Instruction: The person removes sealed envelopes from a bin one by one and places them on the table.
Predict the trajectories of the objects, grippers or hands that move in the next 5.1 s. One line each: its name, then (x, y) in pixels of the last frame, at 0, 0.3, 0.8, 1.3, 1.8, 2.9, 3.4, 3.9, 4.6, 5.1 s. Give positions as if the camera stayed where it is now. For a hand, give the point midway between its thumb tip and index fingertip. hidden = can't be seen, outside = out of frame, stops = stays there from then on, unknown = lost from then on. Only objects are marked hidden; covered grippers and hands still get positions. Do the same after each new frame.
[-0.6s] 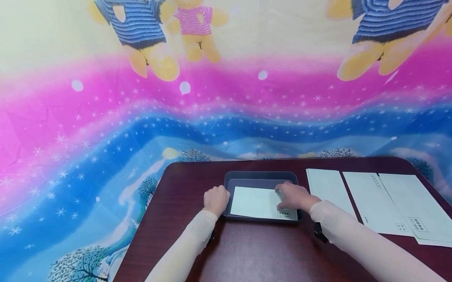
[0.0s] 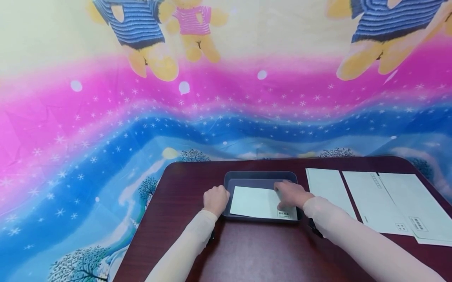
pale green envelope: (264, 203) (264, 202) (264, 202) (264, 202) (263, 202) (265, 195) (269, 194) (272, 189) (281, 189) (289, 186)
right hand: (279, 201) (279, 201) (278, 199) (277, 196) (277, 193) (282, 188) (287, 188) (293, 184) (304, 184) (311, 183)

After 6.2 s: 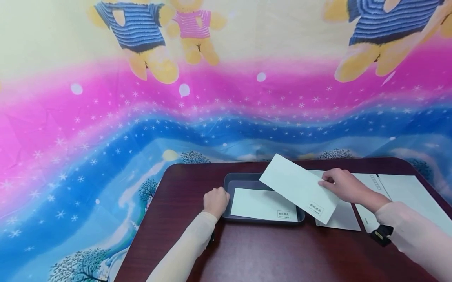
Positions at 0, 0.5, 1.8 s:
pale green envelope: (300, 187) (307, 185) (326, 182)
right hand: (323, 186) (330, 185) (351, 186)

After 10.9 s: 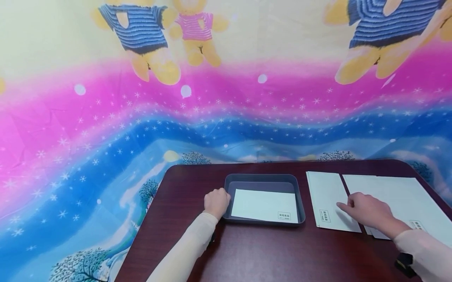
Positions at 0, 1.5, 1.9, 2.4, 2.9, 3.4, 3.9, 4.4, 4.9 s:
right hand: (349, 212) (317, 206) (310, 205) (300, 204) (295, 203) (288, 202) (285, 201) (284, 199) (280, 199)

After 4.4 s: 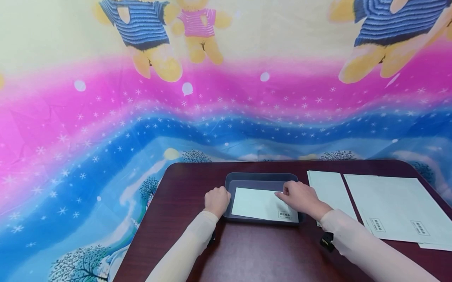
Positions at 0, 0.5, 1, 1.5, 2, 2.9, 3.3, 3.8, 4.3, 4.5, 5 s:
pale green envelope: (265, 204) (265, 204) (265, 204) (265, 204) (265, 204) (266, 203) (266, 203) (266, 203) (266, 201) (267, 198) (271, 194)
right hand: (285, 198) (281, 198) (279, 199) (280, 201) (280, 201) (280, 200) (280, 198) (279, 197) (279, 190) (281, 185) (285, 183)

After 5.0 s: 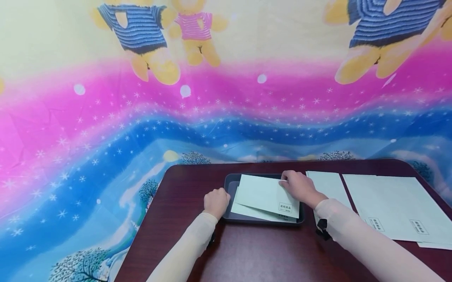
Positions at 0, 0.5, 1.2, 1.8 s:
pale green envelope: (269, 195) (271, 192) (278, 187) (290, 185)
right hand: (283, 184) (286, 181) (295, 177) (310, 176)

